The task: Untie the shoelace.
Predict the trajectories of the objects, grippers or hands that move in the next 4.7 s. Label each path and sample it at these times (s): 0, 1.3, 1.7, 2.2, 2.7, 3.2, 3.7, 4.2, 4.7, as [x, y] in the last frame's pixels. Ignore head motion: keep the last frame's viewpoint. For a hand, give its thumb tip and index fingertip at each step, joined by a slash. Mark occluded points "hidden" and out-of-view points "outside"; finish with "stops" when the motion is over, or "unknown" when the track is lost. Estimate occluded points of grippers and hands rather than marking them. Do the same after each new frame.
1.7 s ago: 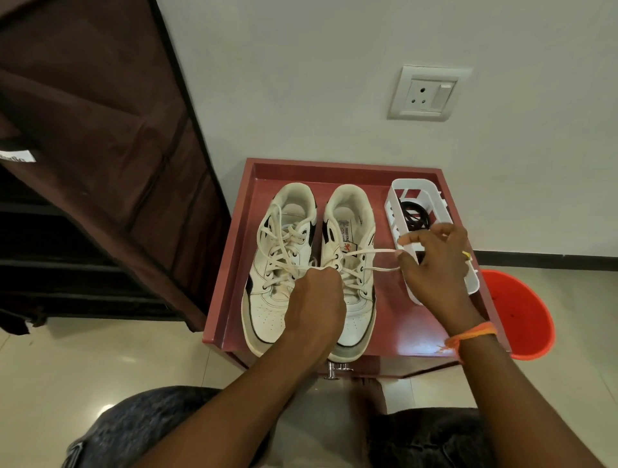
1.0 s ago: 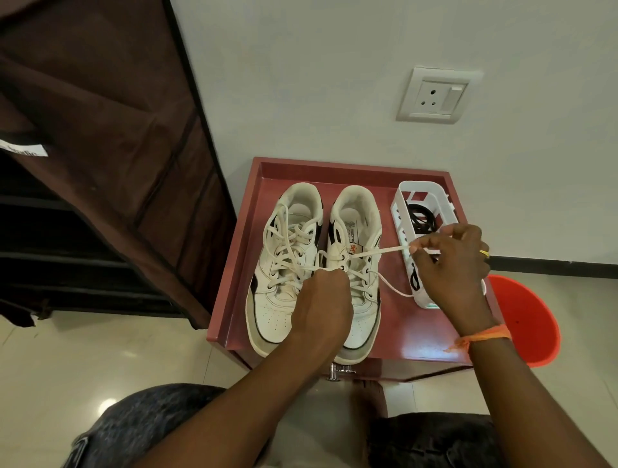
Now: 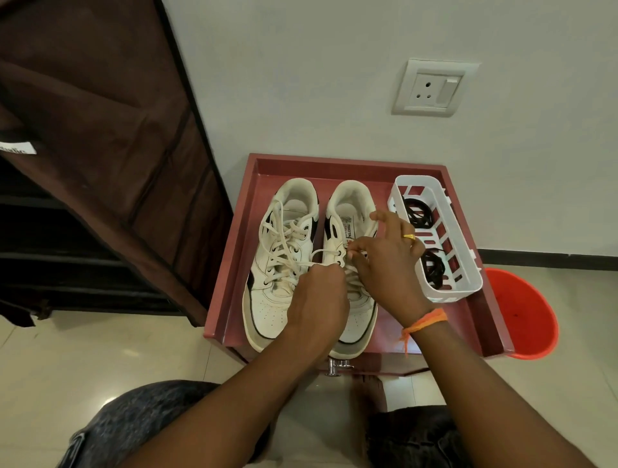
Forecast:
white shoelace: [346, 259] [360, 265] [344, 264] [359, 271] [357, 269] [348, 268] [368, 273] [365, 271] [347, 269]
left hand: [328, 280]/[332, 281] [340, 267]/[322, 285] [334, 289]/[337, 286] [327, 295]/[336, 296] [326, 295]/[336, 292] [328, 291]/[337, 288] [328, 294]/[338, 294] [326, 295]/[338, 292] [331, 288]/[339, 284]
right hand: [352, 255]/[348, 255] [399, 247]/[397, 243] [354, 266]/[350, 265] [386, 264]/[387, 273] [391, 276]/[382, 270] [359, 266]/[356, 262] [401, 266]/[396, 260] [388, 262]/[387, 263] [360, 268]/[353, 264]

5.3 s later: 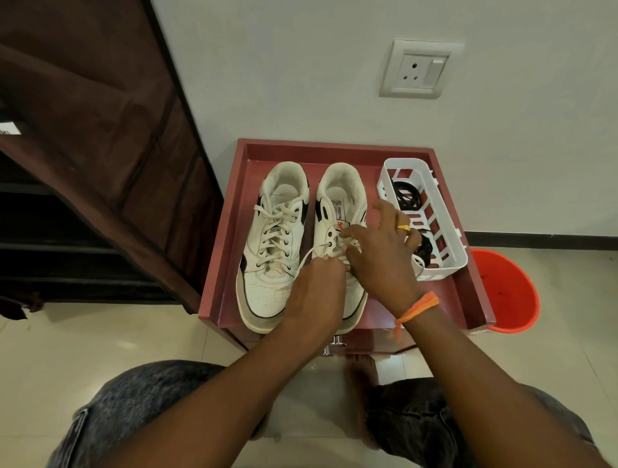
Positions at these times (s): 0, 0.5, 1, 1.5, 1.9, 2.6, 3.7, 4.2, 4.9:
white shoelace: [342, 251] [356, 252] [349, 251] [342, 249] [352, 252] [361, 260] [351, 258] [357, 257] [360, 257]
left hand: [323, 268]/[329, 267] [321, 274]/[330, 271] [322, 271]/[329, 268] [322, 270]/[330, 266] [319, 276]/[329, 270] [339, 253]/[329, 261] [335, 228]/[332, 232] [340, 228]/[338, 241] [346, 239]/[345, 251]
right hand: [353, 251]/[346, 241] [392, 243]/[388, 241] [372, 248]/[365, 246] [351, 243]/[346, 234] [377, 246]/[367, 248] [393, 258]/[385, 260] [364, 223]/[357, 212] [367, 222]/[362, 215] [367, 223]/[361, 216]

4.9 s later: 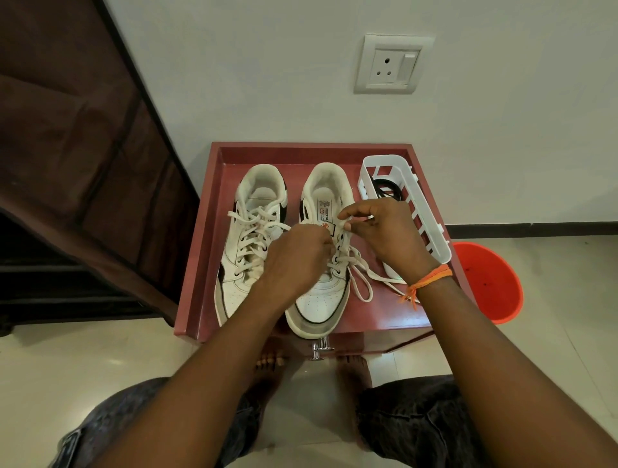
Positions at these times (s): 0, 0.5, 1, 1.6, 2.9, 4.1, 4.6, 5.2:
white shoelace: [342, 259] [322, 256] [330, 254] [321, 252] [339, 259] [334, 258] [324, 259] [318, 253]
left hand: [327, 242]/[327, 254] [277, 200]/[280, 190] [320, 239]/[319, 250] [296, 213]/[305, 188] [332, 253]/[330, 263] [331, 249]/[332, 254] [303, 215]/[306, 207] [277, 198]/[284, 207]

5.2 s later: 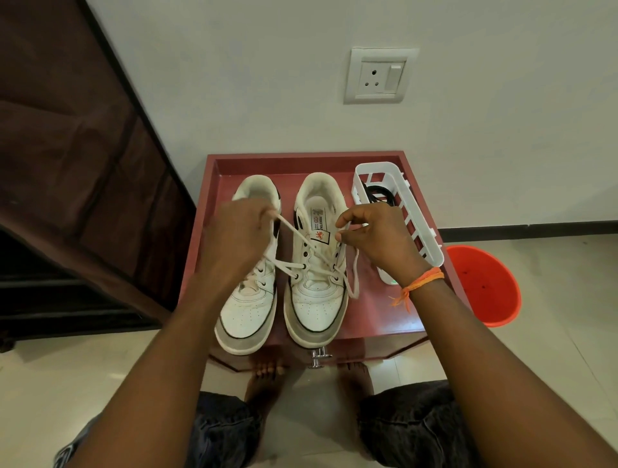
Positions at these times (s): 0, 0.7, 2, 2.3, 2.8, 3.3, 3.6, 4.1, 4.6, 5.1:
white shoelace: [311, 261] [316, 263] [301, 259] [301, 267] [295, 273] [306, 275] [292, 265] [314, 273] [313, 272] [308, 267]
left hand: [269, 208]/[277, 217] [306, 242]/[312, 246] [261, 212]/[269, 211] [286, 235]/[276, 247] [282, 300]/[277, 300] [297, 281]/[299, 270] [299, 297]/[303, 265] [295, 303]/[305, 266] [298, 301]/[305, 264] [295, 300]/[305, 278]
right hand: [337, 236]/[338, 227] [339, 236]/[340, 227] [336, 236]/[337, 228] [333, 235]/[333, 225] [307, 264]/[312, 262] [310, 293]/[319, 280] [311, 273]/[311, 270] [342, 274]/[350, 277] [347, 272]/[340, 268] [328, 275]/[324, 262]

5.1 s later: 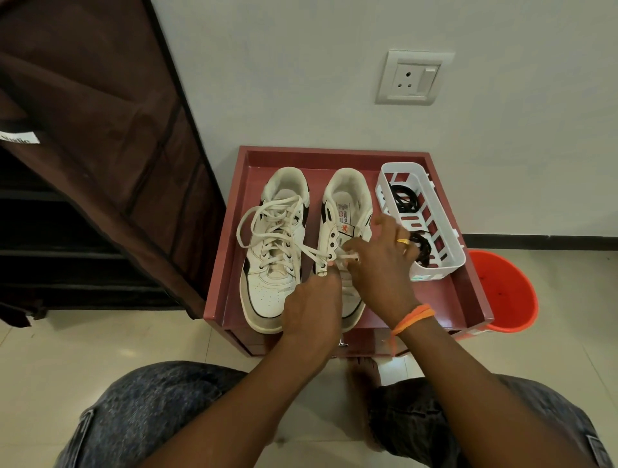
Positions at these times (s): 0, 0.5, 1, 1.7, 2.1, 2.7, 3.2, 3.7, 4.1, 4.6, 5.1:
white shoelace: [333, 257] [345, 260] [331, 258] [329, 260] [348, 261] [344, 260] [339, 261] [353, 263] [330, 260] [372, 259] [366, 267]
left hand: [321, 286]/[331, 266] [320, 287]/[329, 253] [322, 285]/[330, 258] [322, 285]/[330, 272] [323, 281]/[329, 251] [323, 282]/[330, 267] [322, 284]/[330, 271] [321, 284]/[329, 260] [323, 282]/[331, 274] [324, 280]/[330, 262] [343, 258]/[341, 268]
right hand: [352, 266]/[349, 254] [389, 264]/[389, 264] [352, 261]/[347, 258] [343, 263]/[340, 261] [396, 266]/[395, 269] [375, 261]/[374, 256] [352, 266]/[349, 259] [400, 263]/[409, 267] [348, 267]/[345, 264] [399, 261]/[400, 259] [392, 234]/[379, 229]

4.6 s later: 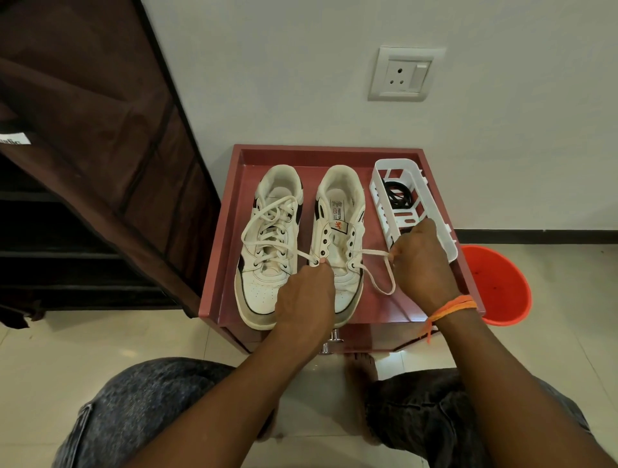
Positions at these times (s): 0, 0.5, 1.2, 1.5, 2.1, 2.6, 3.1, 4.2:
white shoelace: [365, 255] [359, 263] [348, 266] [350, 262] [324, 263] [346, 265] [329, 257] [342, 264]
left hand: [318, 276]/[324, 259] [336, 254]/[335, 264] [324, 268]/[326, 276] [346, 271]/[339, 271] [301, 235]/[306, 242] [332, 257]/[335, 262] [321, 233]/[310, 249] [330, 257]/[330, 262]
right hand: [392, 257]/[393, 254] [385, 230]/[372, 225] [350, 245]/[347, 241] [359, 233]/[339, 217] [358, 225]/[351, 218] stops

